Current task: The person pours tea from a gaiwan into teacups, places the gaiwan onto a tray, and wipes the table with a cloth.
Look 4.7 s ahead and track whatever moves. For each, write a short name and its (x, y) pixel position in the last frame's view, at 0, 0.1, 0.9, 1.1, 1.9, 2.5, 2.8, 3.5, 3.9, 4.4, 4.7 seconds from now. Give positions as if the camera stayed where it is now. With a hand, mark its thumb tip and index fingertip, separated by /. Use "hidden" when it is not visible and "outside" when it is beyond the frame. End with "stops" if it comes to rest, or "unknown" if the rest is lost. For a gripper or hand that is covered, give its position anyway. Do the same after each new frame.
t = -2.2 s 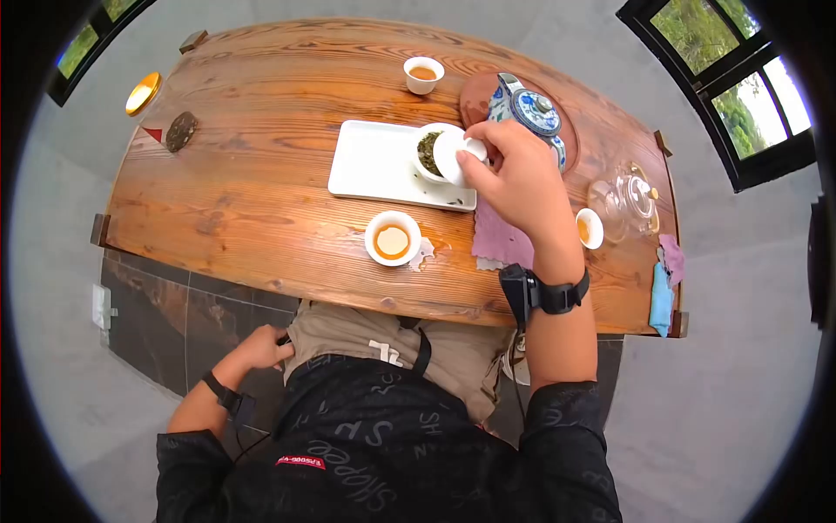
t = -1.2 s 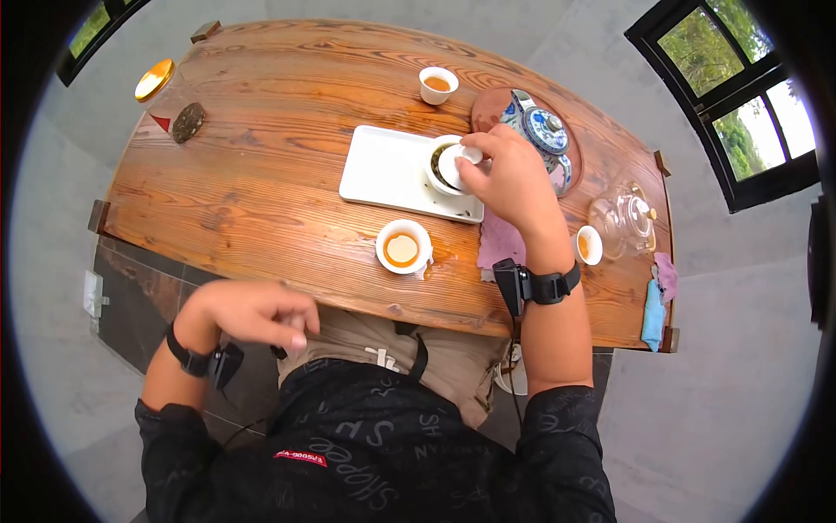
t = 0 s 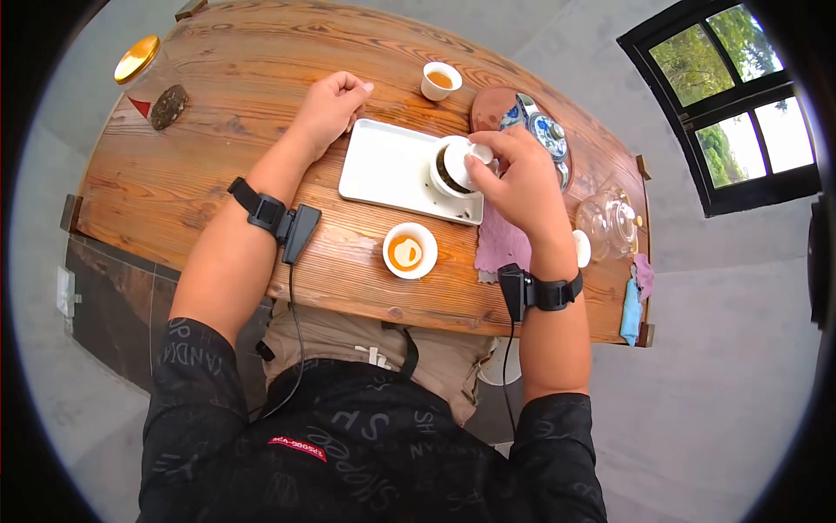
white gaiwan lid: (465, 162) (461, 162) (460, 168) (462, 167) (461, 167) (467, 168) (465, 168) (467, 86) (468, 73) (471, 54) (480, 68)
white gaiwan bowl: (456, 170) (456, 170) (456, 170) (456, 170) (456, 170) (463, 171) (460, 171) (464, 93) (466, 82) (462, 62) (465, 75)
right hand: (472, 161)/(477, 142) (466, 163)/(470, 144) (445, 207)/(471, 162) (443, 202)/(471, 159) (463, 175)/(473, 164) (450, 190)/(475, 165) (446, 191)/(474, 163) (445, 99)/(475, 80) (448, 84)/(474, 67) (450, 62)/(480, 48) (456, 87)/(491, 60)

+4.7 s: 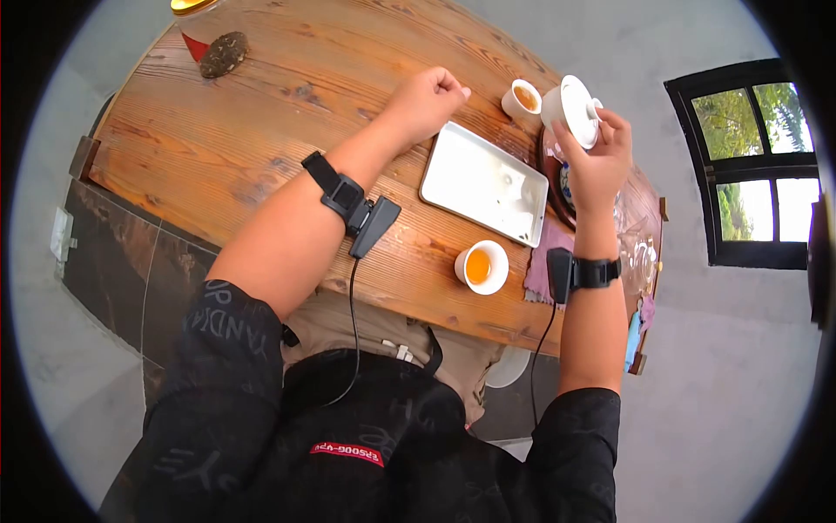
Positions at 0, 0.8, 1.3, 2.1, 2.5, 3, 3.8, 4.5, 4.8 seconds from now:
white gaiwan lid: (581, 111) (536, 276) (543, 274) (535, 266) (627, 286) (632, 303) (641, 297) (636, 289) (646, 287)
white gaiwan bowl: (566, 112) (526, 276) (532, 275) (519, 266) (616, 285) (628, 304) (637, 297) (630, 290) (635, 284)
right hand: (556, 123)/(591, 106) (540, 311)/(544, 277) (546, 308)/(548, 275) (512, 292)/(554, 265) (607, 303)/(639, 287) (622, 313)/(641, 302) (634, 313)/(649, 293) (622, 303)/(641, 288) (628, 293)/(653, 285)

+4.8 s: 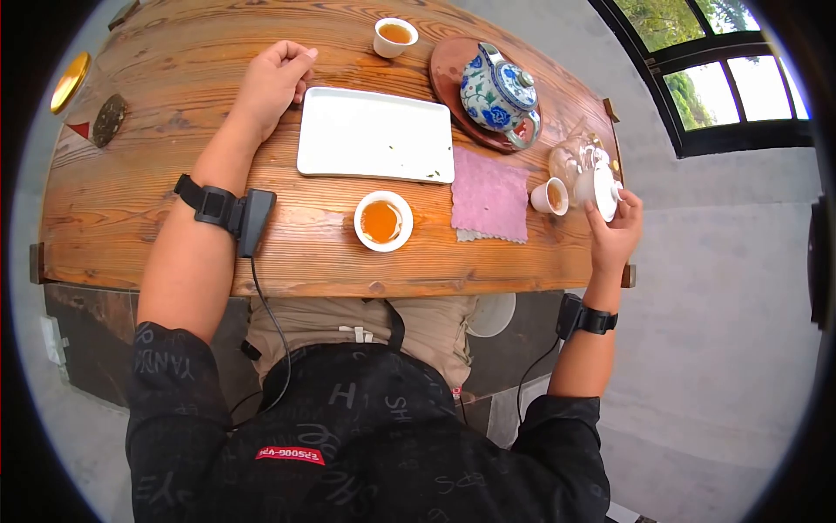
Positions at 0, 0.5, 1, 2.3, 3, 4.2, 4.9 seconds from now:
white gaiwan lid: (606, 192) (571, 154) (423, 111) stops
white gaiwan bowl: (592, 192) (553, 154) (419, 118) stops
purple cloth: (490, 196) (490, 196) (490, 196) (488, 214) (559, 229) (437, 227) (449, 233)
right hand: (584, 203)/(612, 188) (544, 173)/(582, 150) (404, 139)/(437, 109) (493, 241)/(501, 230) (563, 238)/(566, 217) (414, 255)/(404, 225) (481, 220)/(508, 183)

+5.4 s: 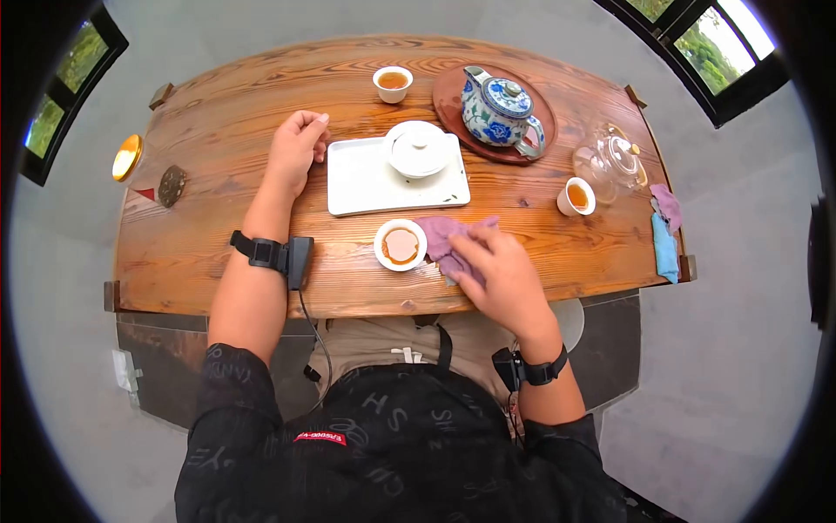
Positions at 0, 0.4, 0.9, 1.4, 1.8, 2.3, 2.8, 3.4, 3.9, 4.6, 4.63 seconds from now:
purple cloth: (453, 245) (442, 276) (344, 283) (275, 248) (276, 219) (327, 127) (381, 116) (413, 110) (429, 114) (394, 117) (394, 117)
left hand: (323, 114)/(324, 121) (325, 221)/(321, 217) (333, 303)/(335, 272) (244, 245)/(243, 210) (279, 241)/(270, 209) (329, 134)/(325, 117) (381, 127)/(387, 125) (424, 102)/(432, 118) (441, 96)/(436, 122) (401, 96)/(400, 54) (401, 99)/(400, 56)
right hand: (463, 264)/(464, 233) (460, 303)/(445, 292) (349, 325)/(339, 302) (455, 301)/(450, 286) (524, 253)/(527, 245) (525, 253)/(528, 247) (527, 253)/(530, 251) stops

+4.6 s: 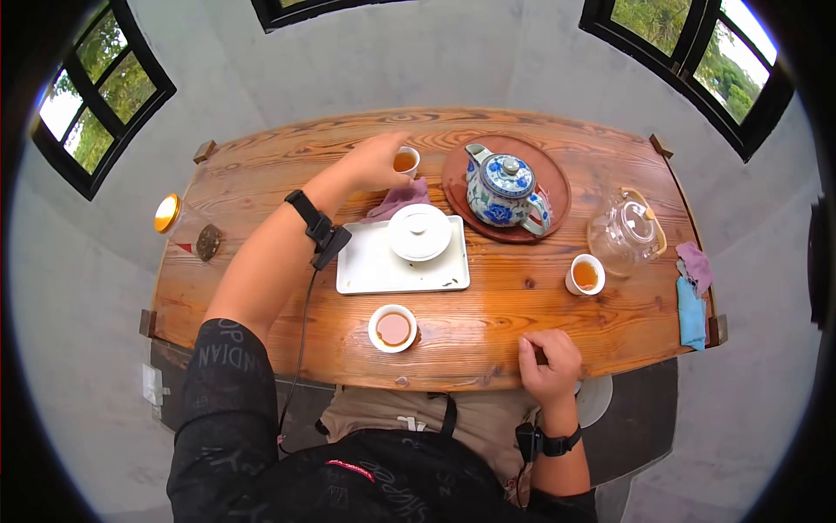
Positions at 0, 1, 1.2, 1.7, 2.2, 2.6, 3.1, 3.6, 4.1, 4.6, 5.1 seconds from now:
purple cloth: (401, 199) (401, 199) (401, 199) (401, 199) (422, 196) (420, 183) (420, 184) (373, 193) (295, 265) (317, 301) (339, 333)
small white teacup: (405, 162) (384, 139) stops
left hand: (408, 181)/(408, 135) (388, 148)/(387, 113) (390, 148)/(386, 114) (390, 183)/(403, 144) (411, 192)/(432, 175) (410, 170)/(426, 153) (410, 186)/(430, 174) (365, 201)/(375, 194) (287, 271)/(297, 254) (308, 309)/(318, 280) (333, 342)/(348, 319)

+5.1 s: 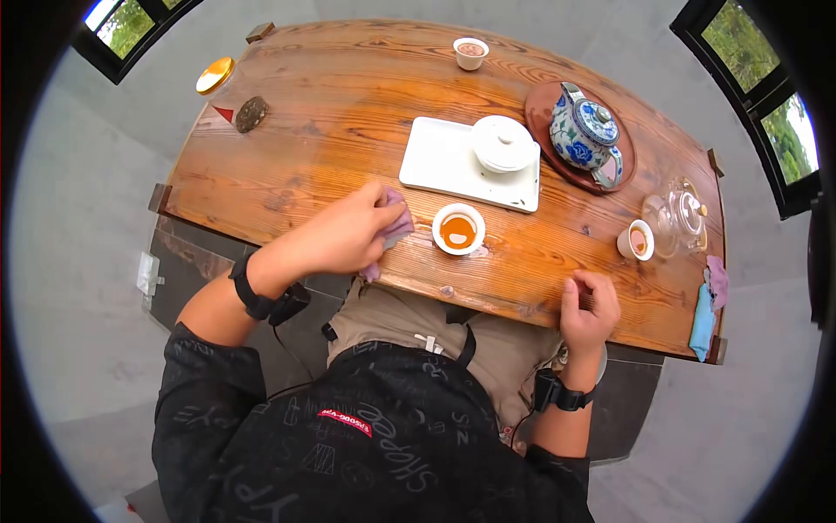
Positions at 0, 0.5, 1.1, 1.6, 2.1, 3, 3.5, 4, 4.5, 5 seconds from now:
purple cloth: (392, 225) (409, 236) (461, 237) (571, 254) (539, 264) (339, 201) (341, 206) (344, 216) (444, 283) (525, 303)
small white teacup: (458, 229) (458, 229) (545, 245) (624, 287) (609, 288) (496, 235) stops
left hand: (384, 234)/(406, 212) (390, 258)/(415, 223) (444, 258)/(468, 224) (550, 271)/(567, 246) (517, 276)/(543, 257) (331, 218)/(321, 176) (333, 203)/(329, 173) (331, 217)/(319, 201) (424, 297)/(429, 279) (482, 353)/(540, 304)
right hand: (570, 278)/(577, 275) (444, 258)/(469, 189) (525, 262)/(563, 205) (607, 296)/(653, 251) (591, 297)/(636, 253) (481, 252)/(508, 195) (477, 254)/(506, 199) (494, 261)/(527, 219) (440, 338)/(455, 296) (519, 327)/(535, 304)

